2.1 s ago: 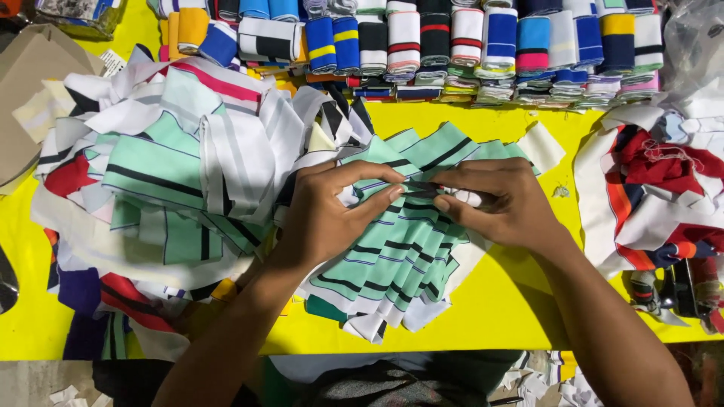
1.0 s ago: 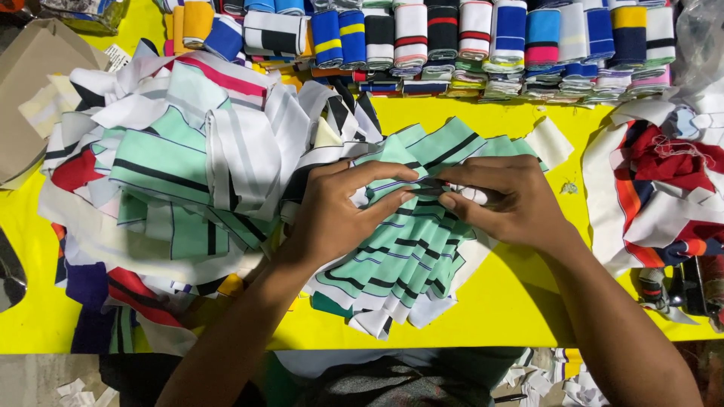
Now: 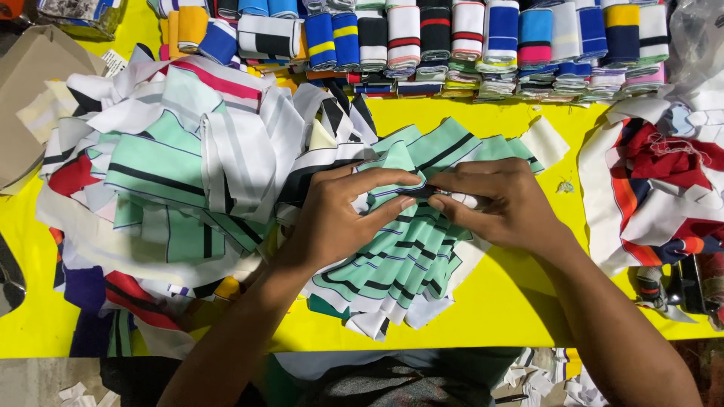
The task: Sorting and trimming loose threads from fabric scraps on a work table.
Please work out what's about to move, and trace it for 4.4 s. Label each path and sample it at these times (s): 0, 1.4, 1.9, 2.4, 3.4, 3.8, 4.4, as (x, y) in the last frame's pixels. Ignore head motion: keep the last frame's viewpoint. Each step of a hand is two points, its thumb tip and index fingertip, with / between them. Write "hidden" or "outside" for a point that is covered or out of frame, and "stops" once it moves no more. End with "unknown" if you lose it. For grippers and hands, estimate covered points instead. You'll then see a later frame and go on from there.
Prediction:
left hand: (411, 196)/(424, 179) (410, 201)/(424, 184) (394, 185)/(410, 164) (403, 197)/(403, 165) (404, 197)/(412, 174) (408, 199)/(416, 176) (411, 197)/(419, 176)

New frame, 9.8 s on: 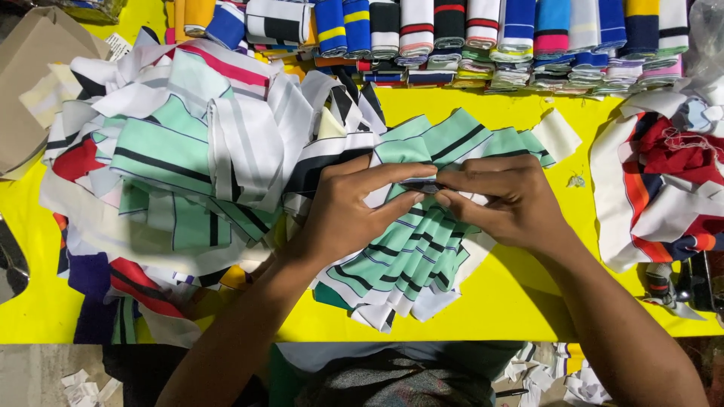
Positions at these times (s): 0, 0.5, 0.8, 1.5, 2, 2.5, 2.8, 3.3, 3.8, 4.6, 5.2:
small thread snips with white-wrapped handle: (450, 191) (464, 178) (482, 163) (507, 166) (516, 161) (502, 167) (499, 166) (489, 161) (461, 184) (460, 180) (452, 183)
mint green and white fabric piece with black stripes: (387, 226) (381, 219) (390, 221) (401, 218) (411, 225) (406, 222) (404, 221) (395, 220) stops
left hand: (420, 191)/(435, 171) (378, 176)/(417, 152) (428, 200)/(432, 121) (401, 182)/(402, 122) (404, 193)/(439, 183) (414, 199)/(435, 199) (415, 198)/(427, 199) (410, 190)/(422, 182) (407, 193)/(419, 187) (413, 178)/(423, 162) (418, 183)/(431, 171)
right hand: (442, 194)/(421, 172) (466, 185)/(441, 166) (505, 169)/(446, 147) (462, 176)/(472, 167) (473, 168)/(463, 157) (461, 169)/(453, 155) (461, 167)/(452, 152) (470, 166)/(460, 139) (458, 193)/(434, 177) (454, 189)/(433, 169) (448, 189)/(430, 170)

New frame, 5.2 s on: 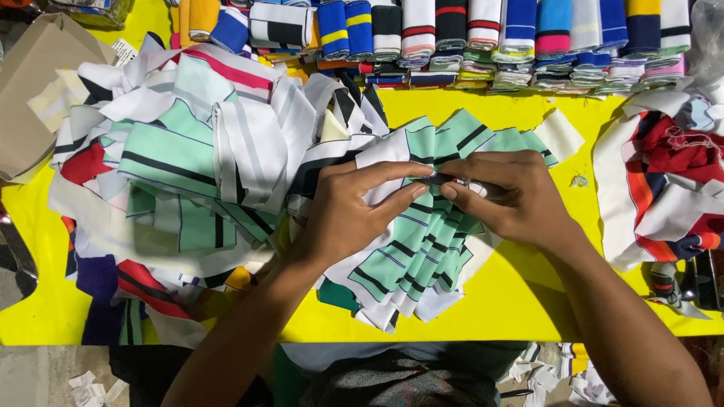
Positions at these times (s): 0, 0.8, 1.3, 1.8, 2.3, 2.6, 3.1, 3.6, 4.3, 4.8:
left hand: (421, 183)/(433, 171) (424, 187)/(434, 171) (425, 187)/(436, 169) (429, 188)/(438, 170) (431, 190)/(439, 172) (432, 191)/(441, 173) (428, 196)/(440, 174) (429, 201)/(442, 176) (428, 205)/(444, 180) (427, 191)/(439, 174)

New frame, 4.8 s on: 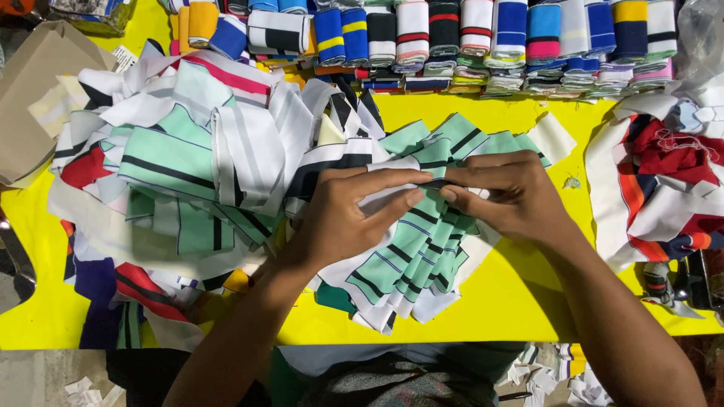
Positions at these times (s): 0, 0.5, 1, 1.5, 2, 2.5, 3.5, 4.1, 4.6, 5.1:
small thread snips with white-wrapped handle: (455, 188) (453, 190) (453, 192) (451, 194) (451, 194) (450, 195) (446, 197) stops
left hand: (420, 193)/(432, 177) (421, 189)/(434, 182) (425, 194)/(436, 182) (430, 196)/(438, 183) (432, 199)/(441, 178) (427, 206)/(438, 179) (438, 209)/(449, 172) (433, 212)/(451, 176) stops
right hand: (450, 191)/(428, 170) (449, 190)/(427, 171) (446, 195)/(424, 176) (445, 196)/(422, 176) (443, 196)/(421, 177) (444, 198)/(421, 179) (437, 201)/(419, 194) (429, 206)/(409, 196) (432, 203)/(420, 203) (429, 206)/(417, 206)

